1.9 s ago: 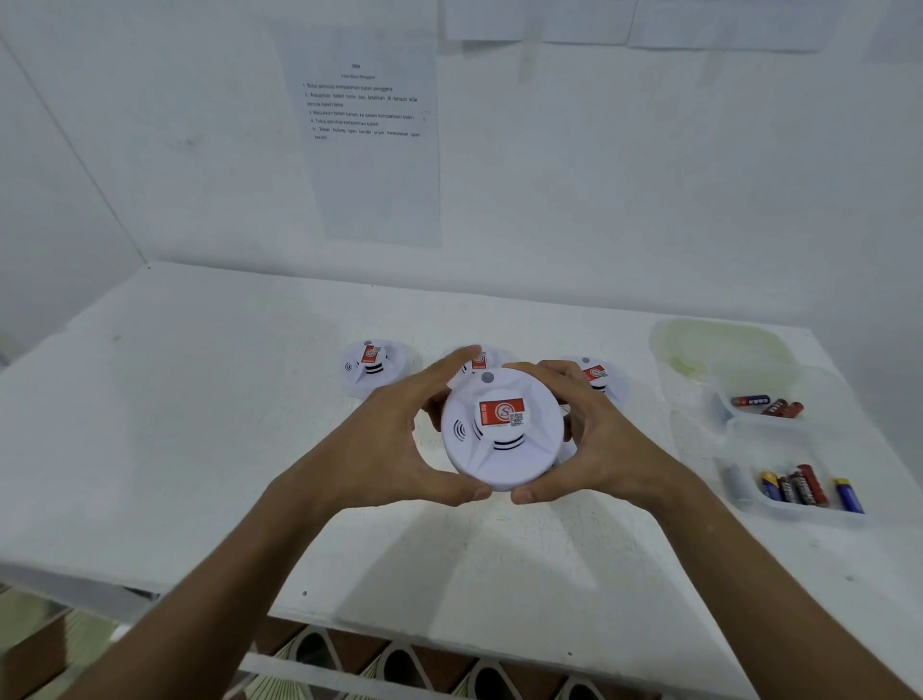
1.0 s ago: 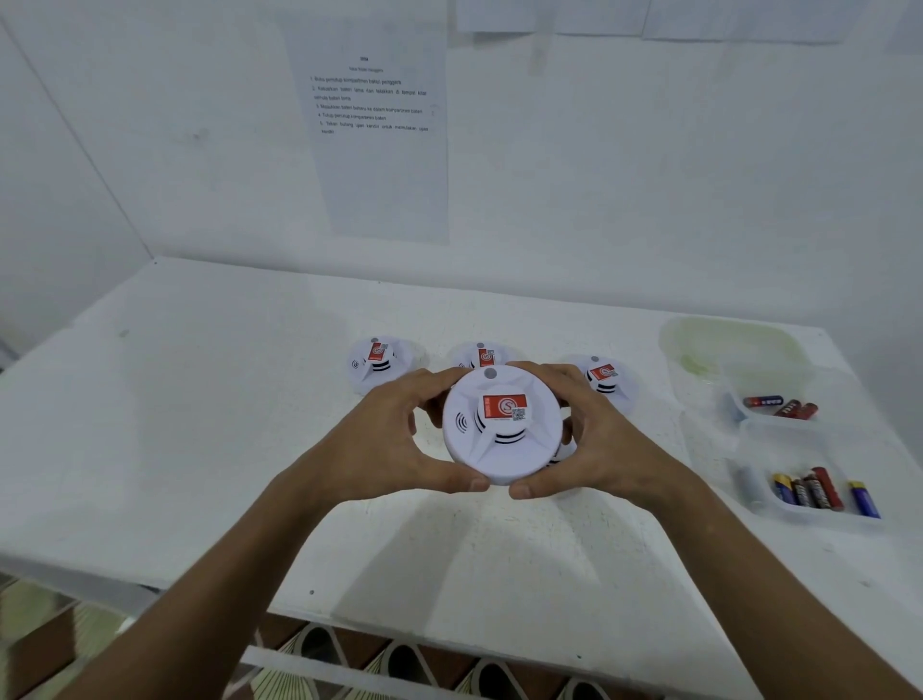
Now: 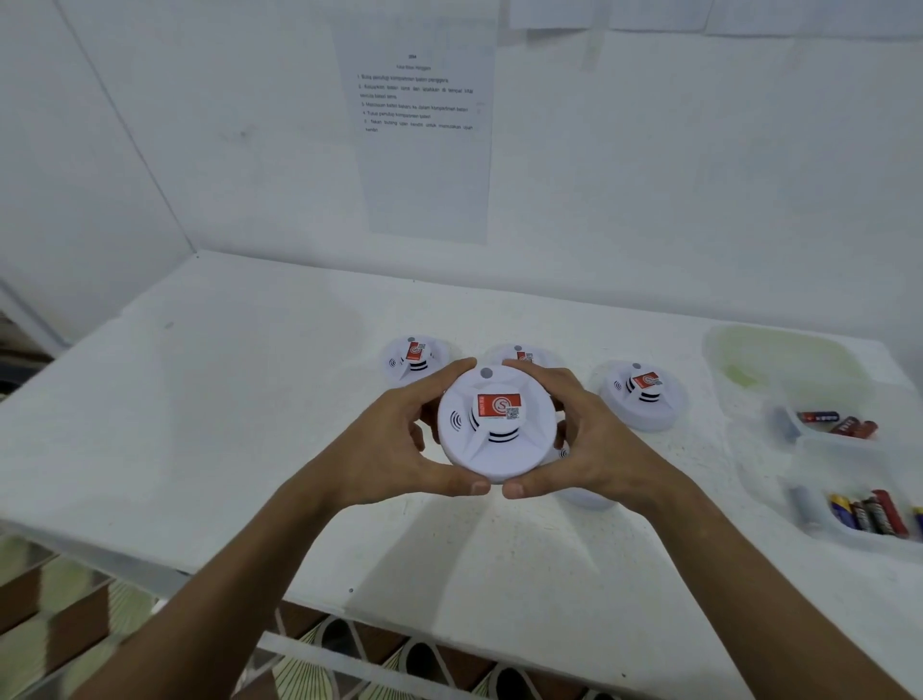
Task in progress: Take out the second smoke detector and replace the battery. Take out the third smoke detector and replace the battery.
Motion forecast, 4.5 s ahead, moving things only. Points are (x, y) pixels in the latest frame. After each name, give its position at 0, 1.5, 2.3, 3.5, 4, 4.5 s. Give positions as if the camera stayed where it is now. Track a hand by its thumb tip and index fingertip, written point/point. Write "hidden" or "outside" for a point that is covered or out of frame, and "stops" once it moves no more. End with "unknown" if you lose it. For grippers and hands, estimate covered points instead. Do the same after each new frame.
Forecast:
white round smoke detector: (498, 421) (455, 430) (448, 441) stops
white round smoke detector: (417, 362) (417, 362) (417, 362) (514, 337) (855, 381) (911, 432)
white plastic cover plate: hidden hidden hidden hidden (807, 376) (862, 424)
left hand: (490, 476)/(496, 367) (450, 476)/(458, 402) (402, 466)/(428, 406) (504, 368)/(483, 274) (809, 444)/(805, 328) (880, 487)/(875, 375)
right hand: (500, 493)/(498, 367) (441, 486)/(463, 400) (444, 469)/(467, 402) (509, 384)/(514, 289) (840, 451)/(823, 337) (895, 512)/(883, 379)

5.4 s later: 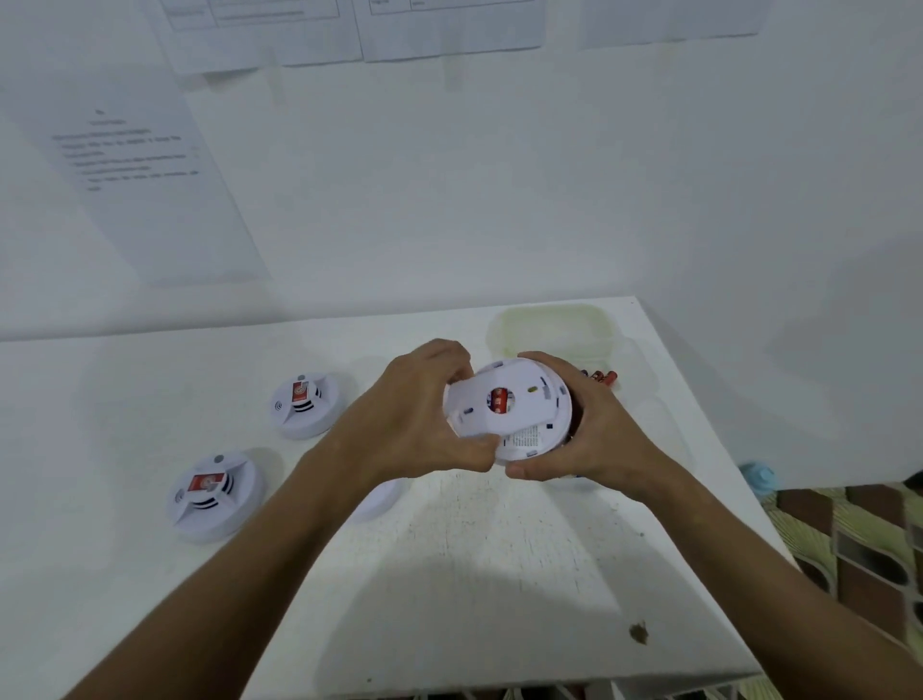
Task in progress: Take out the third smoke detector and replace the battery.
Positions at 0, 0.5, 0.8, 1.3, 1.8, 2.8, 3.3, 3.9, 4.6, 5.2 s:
white round smoke detector: (525, 410) (609, 431) (598, 453) (574, 458) (571, 463) (685, 399) (701, 378) (688, 378) (698, 408) (689, 406)
white plastic cover plate: (499, 400) (490, 505) (484, 515) stops
blue AA battery with white lettering: hidden (574, 428) (563, 448) (537, 456) (532, 460) (556, 402) (564, 382) (575, 381) stops
red AA battery: hidden (591, 429) (580, 449) (552, 455) (549, 460) (662, 393) (681, 373) (669, 374) (673, 404) (661, 389)
left hand: (500, 443)/(469, 392) (491, 545)/(463, 497) (484, 535)/(467, 488) (540, 483)/(545, 420) (544, 487)/(554, 407) (654, 406)/(649, 384) (559, 357)/(544, 368) (576, 354)/(561, 340) (655, 418)/(667, 380) (666, 383)/(638, 374)
right hand: (511, 470)/(513, 365) (608, 501)/(597, 393) (600, 524)/(588, 411) (573, 527)/(561, 407) (571, 523)/(557, 414) (660, 460)/(667, 365) (681, 435)/(686, 351) (672, 434)/(672, 349) (676, 468)/(678, 364) (669, 466)/(668, 364)

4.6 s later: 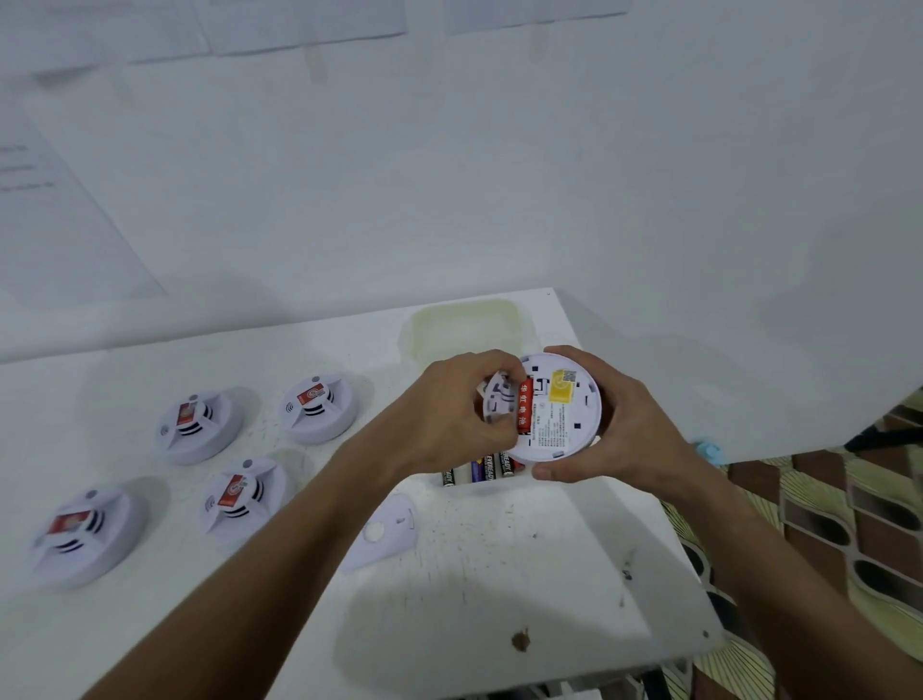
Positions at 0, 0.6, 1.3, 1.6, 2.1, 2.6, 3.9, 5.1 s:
white round smoke detector: (545, 408) (546, 406) (560, 378) (564, 377) (593, 436) (618, 466) (582, 440) (641, 447)
red AA battery: (525, 406) (514, 390) (451, 386) stops
blue and yellow AA battery: (477, 465) (477, 465) (477, 465) (477, 465) (477, 465) (485, 456) (563, 432) (623, 440)
left hand: (517, 420)/(528, 379) (529, 381)/(501, 374) (458, 377)/(448, 335) (448, 367)/(444, 332) (480, 455)/(482, 428) (491, 465)/(493, 423) (563, 496)/(570, 388) (555, 463)/(558, 378)
right hand: (537, 470)/(537, 361) (536, 467)/(536, 361) (551, 435)/(556, 342) (555, 436)/(560, 342) (588, 505)/(588, 395) (611, 538)/(614, 423) (583, 499)/(568, 395) (639, 512)/(637, 413)

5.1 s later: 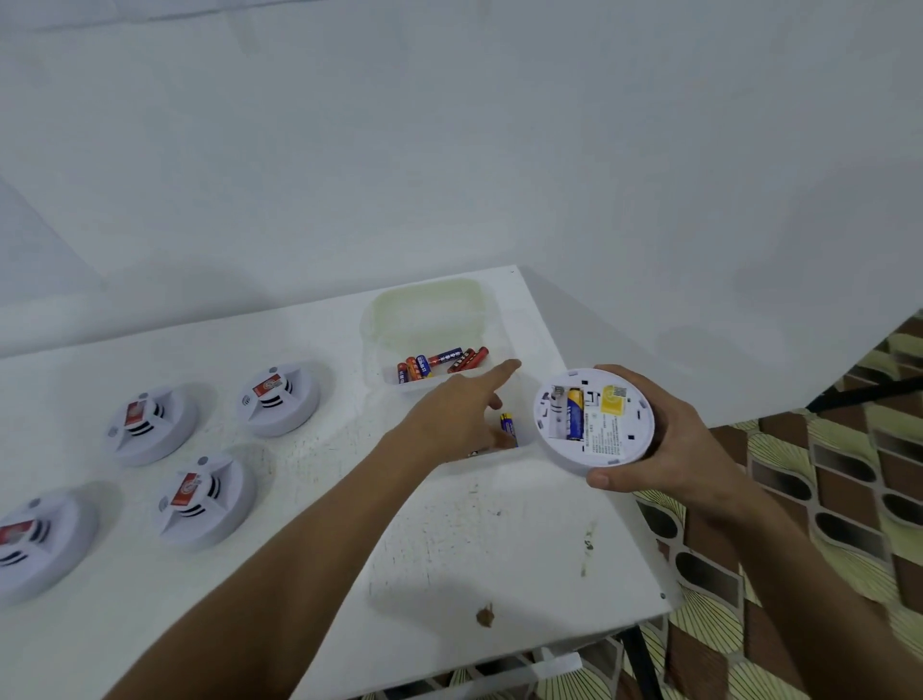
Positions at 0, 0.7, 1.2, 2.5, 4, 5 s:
white round smoke detector: (594, 420) (566, 414) (513, 417) (424, 451) (317, 475) (69, 518)
white plastic cover plate: (350, 520) (350, 520) (350, 520) (350, 520) (204, 464) (30, 521)
blue and yellow AA battery: (575, 414) (547, 408) (490, 413) (400, 455) (284, 492) hidden
blue and yellow AA battery: (508, 427) (478, 365) (461, 419) (379, 460) (252, 508) hidden
left hand: (517, 441)/(517, 355) (477, 359)/(447, 280) (465, 408)/(456, 321) (390, 486)/(361, 398) (247, 503)/(211, 432) (38, 568)/(39, 484)
right hand: (593, 484)/(590, 387) (562, 478)/(559, 370) (511, 485)/(500, 373) (438, 526)/(406, 405) (327, 561)/(293, 433) (99, 586)/(72, 467)

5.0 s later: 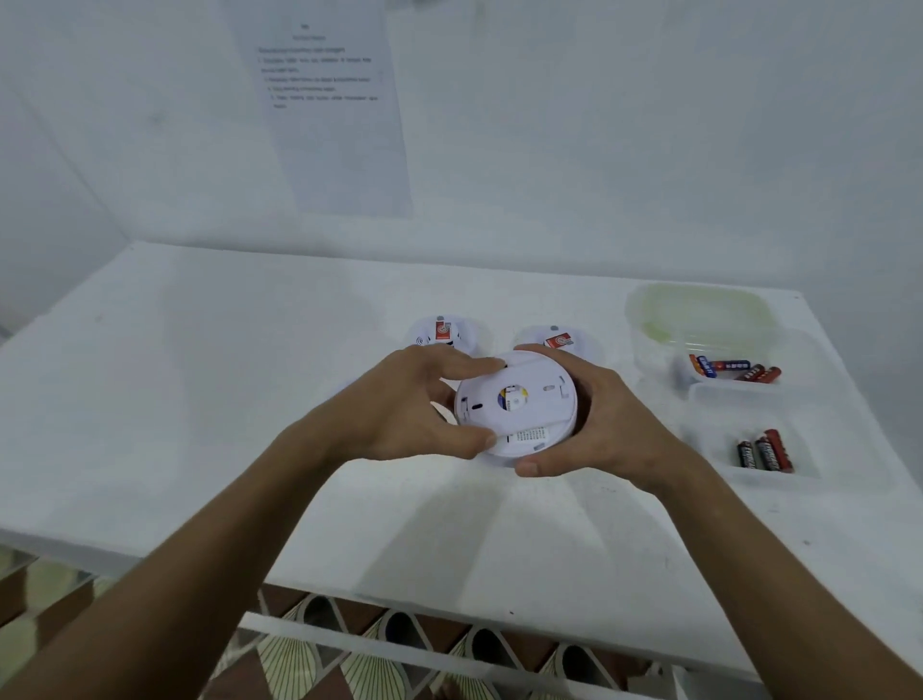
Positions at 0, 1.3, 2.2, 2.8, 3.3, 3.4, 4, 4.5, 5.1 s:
white round smoke detector: (516, 406) (476, 398) (439, 410) (441, 404) (452, 394) (452, 394) (451, 390) (456, 384) (456, 378)
left hand: (493, 438)/(524, 370) (430, 453)/(446, 343) (402, 465)/(423, 359) (402, 459)/(424, 352) (420, 445)/(430, 331) (420, 444)/(433, 338) (418, 441)/(435, 346) (424, 433)/(441, 333) (425, 428)/(438, 324)
right hand: (521, 471)/(505, 364) (456, 464)/(462, 342) (429, 489)/(431, 354) (435, 480)/(437, 349) (441, 473)/(445, 339) (443, 472)/(445, 335) (442, 465)/(448, 334) (446, 455)/(454, 330) (444, 443)/(450, 327)

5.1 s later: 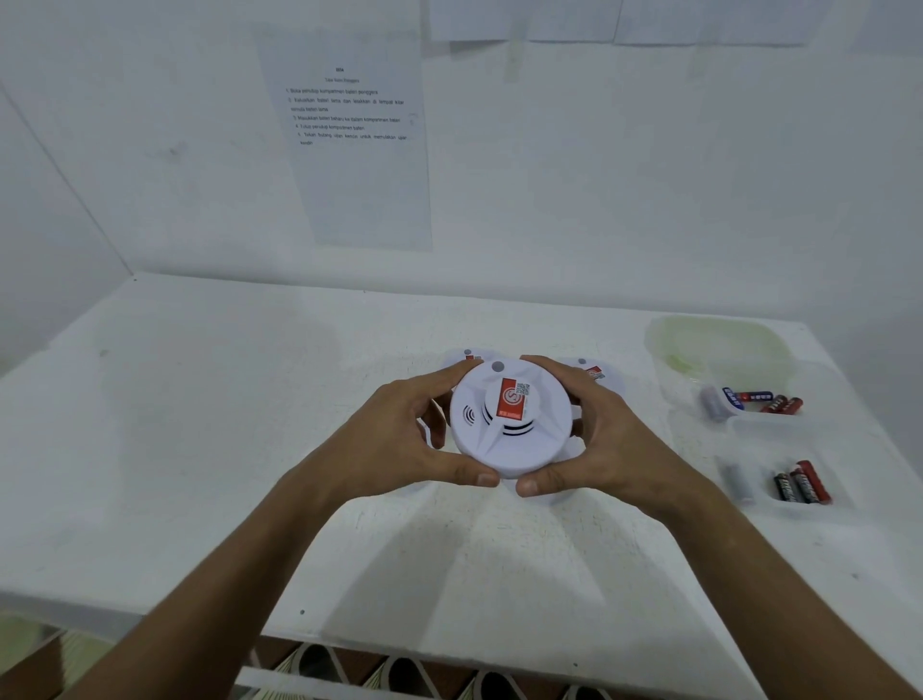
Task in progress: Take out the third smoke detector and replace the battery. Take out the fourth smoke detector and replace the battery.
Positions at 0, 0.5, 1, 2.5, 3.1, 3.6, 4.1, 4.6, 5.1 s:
white round smoke detector: (511, 417) (478, 402) (379, 353) (359, 374) stops
white round smoke detector: (472, 357) (472, 357) (472, 357) (471, 366) (571, 348) (778, 369) (845, 414) (869, 435) (913, 461)
white plastic cover plate: hidden hidden hidden hidden hidden (727, 364) (777, 404) (807, 424) (696, 449)
left hand: (495, 473)/(498, 364) (460, 451)/(471, 359) (373, 388)/(375, 331) (459, 408)/(454, 355) (539, 389)/(545, 303) (712, 431)/(697, 331) (762, 443)/(752, 375) (808, 467)/(773, 404) (709, 488)/(663, 446)
right hand: (515, 487)/(509, 367) (478, 470)/(478, 352) (383, 393)/(394, 322) (465, 411)/(486, 355) (551, 401)/(556, 310) (735, 438)/(718, 331) (763, 483)/(763, 363) (785, 489)/(779, 380) (842, 526)/(842, 413)

